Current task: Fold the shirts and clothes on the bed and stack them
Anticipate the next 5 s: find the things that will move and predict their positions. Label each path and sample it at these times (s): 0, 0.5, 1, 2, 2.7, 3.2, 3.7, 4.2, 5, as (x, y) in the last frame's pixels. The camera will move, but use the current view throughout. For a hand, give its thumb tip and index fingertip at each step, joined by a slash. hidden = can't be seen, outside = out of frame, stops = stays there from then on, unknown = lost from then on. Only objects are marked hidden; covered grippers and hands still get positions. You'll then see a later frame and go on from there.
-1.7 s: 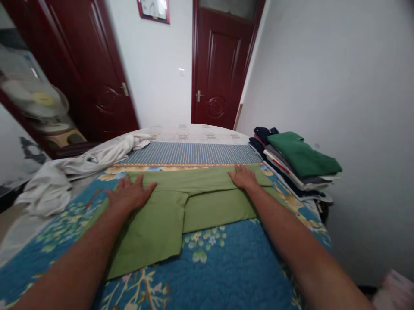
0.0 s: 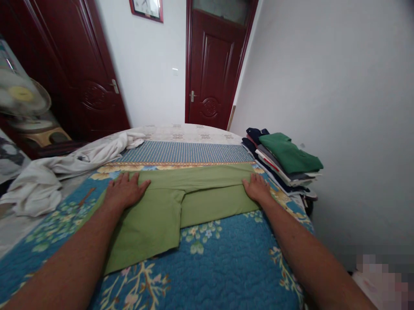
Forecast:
light green printed T-shirt: (183, 198) (184, 198) (183, 198) (182, 199) (186, 202) (186, 207) (187, 207) (192, 200) (191, 200)
left hand: (149, 179)/(137, 172) (151, 181)/(152, 168) (155, 181)/(154, 171) (153, 178)/(148, 169) (113, 194)/(112, 182) (91, 253)/(78, 242) (96, 262)/(102, 243) (129, 182)/(134, 171) (132, 195)/(131, 185)
right hand: (244, 179)/(252, 174) (220, 175)/(219, 169) (184, 178)/(186, 170) (212, 171)/(216, 163) (249, 170)/(254, 171) (196, 218)/(190, 202) (170, 259)/(160, 240) (178, 205)/(175, 211) (190, 195)/(181, 189)

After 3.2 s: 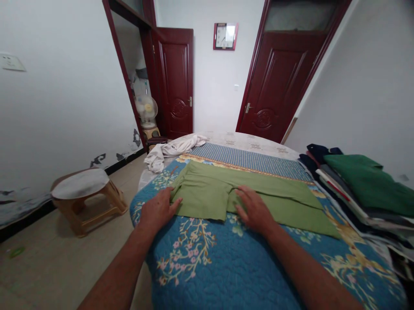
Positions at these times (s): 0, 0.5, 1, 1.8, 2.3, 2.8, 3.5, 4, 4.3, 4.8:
left hand: (178, 198)/(172, 190) (181, 203)/(183, 196) (205, 164)/(206, 159) (197, 175)/(197, 169) (203, 172)/(203, 173) (199, 170)/(199, 168) (199, 172)/(200, 169) (210, 171)/(210, 171) (206, 169)/(206, 169) (200, 170)/(198, 170)
right hand: (239, 206)/(236, 193) (217, 224)/(212, 209) (227, 191)/(224, 195) (236, 189)/(229, 183) (236, 192)/(228, 184) (237, 186)/(237, 181) (232, 196)/(226, 193) (231, 194)/(223, 193) (233, 192)/(228, 189) (235, 195)/(234, 200)

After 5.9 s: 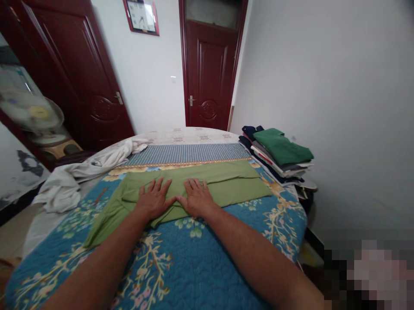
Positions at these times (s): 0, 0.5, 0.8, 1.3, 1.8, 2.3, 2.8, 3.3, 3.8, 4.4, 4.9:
light green printed T-shirt: (184, 192) (184, 192) (183, 192) (184, 191) (184, 192) (185, 193) (186, 192) (177, 195) (170, 197) stops
left hand: (176, 196)/(170, 180) (170, 197)/(159, 183) (154, 189)/(147, 183) (151, 191)/(141, 183) (147, 191)/(142, 185) (145, 190)/(144, 182) (150, 191)/(148, 183) (154, 193)/(154, 184) (154, 193)/(155, 186) (174, 192)/(177, 180) (206, 194)/(203, 179)
right hand: (178, 196)/(185, 181) (230, 181)/(236, 173) (260, 179)/(266, 181) (262, 177)/(265, 181) (259, 171)/(264, 177) (254, 172)/(255, 174) (252, 172)/(250, 173) (220, 169)/(219, 170) (203, 179)/(205, 178) (213, 168)/(209, 166) (208, 181)/(209, 172)

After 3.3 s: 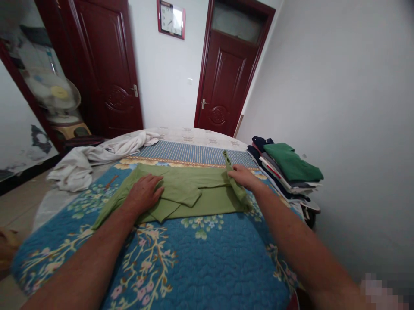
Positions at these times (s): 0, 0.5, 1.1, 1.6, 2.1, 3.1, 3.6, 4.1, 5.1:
light green printed T-shirt: (184, 193) (177, 194) (180, 193) (176, 193) (176, 194) (175, 192) (175, 193) (181, 193) (162, 194)
left hand: (162, 187)/(163, 179) (162, 188)/(163, 181) (184, 189)/(188, 178) (213, 196)/(211, 181) (215, 194)/(209, 180) (210, 196)/(213, 185) (209, 219)/(208, 210) (191, 192)/(187, 197) unknown
right hand: (229, 175)/(228, 175) (211, 182)/(212, 181) (222, 172)/(218, 170) (215, 184)/(217, 176) (217, 180)/(219, 173) (223, 196)/(230, 184) (228, 202)/(231, 191) (230, 183)/(231, 189) (181, 166)/(185, 170)

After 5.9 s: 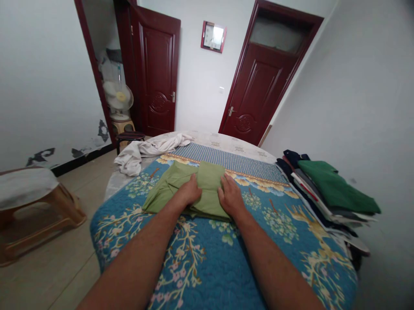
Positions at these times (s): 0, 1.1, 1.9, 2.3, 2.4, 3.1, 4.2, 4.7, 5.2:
light green printed T-shirt: (195, 189) (191, 191) (191, 190) (194, 189) (194, 190) (223, 195) (237, 195) (209, 191) (211, 191)
right hand: (219, 189)/(219, 179) (210, 170)/(216, 173) (209, 202)/(217, 188) unknown

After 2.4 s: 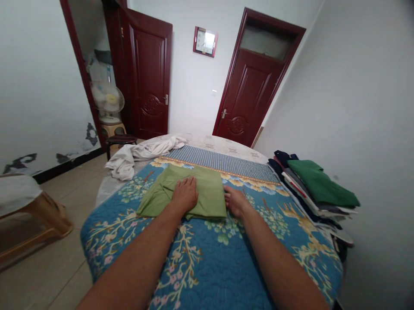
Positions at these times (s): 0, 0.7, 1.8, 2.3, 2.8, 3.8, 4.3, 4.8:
light green printed T-shirt: (190, 192) (218, 196) (232, 195) (204, 192) stops
left hand: (196, 191)/(197, 179) (196, 186)/(199, 178) (225, 201)/(227, 198) (200, 179)/(204, 184) unknown

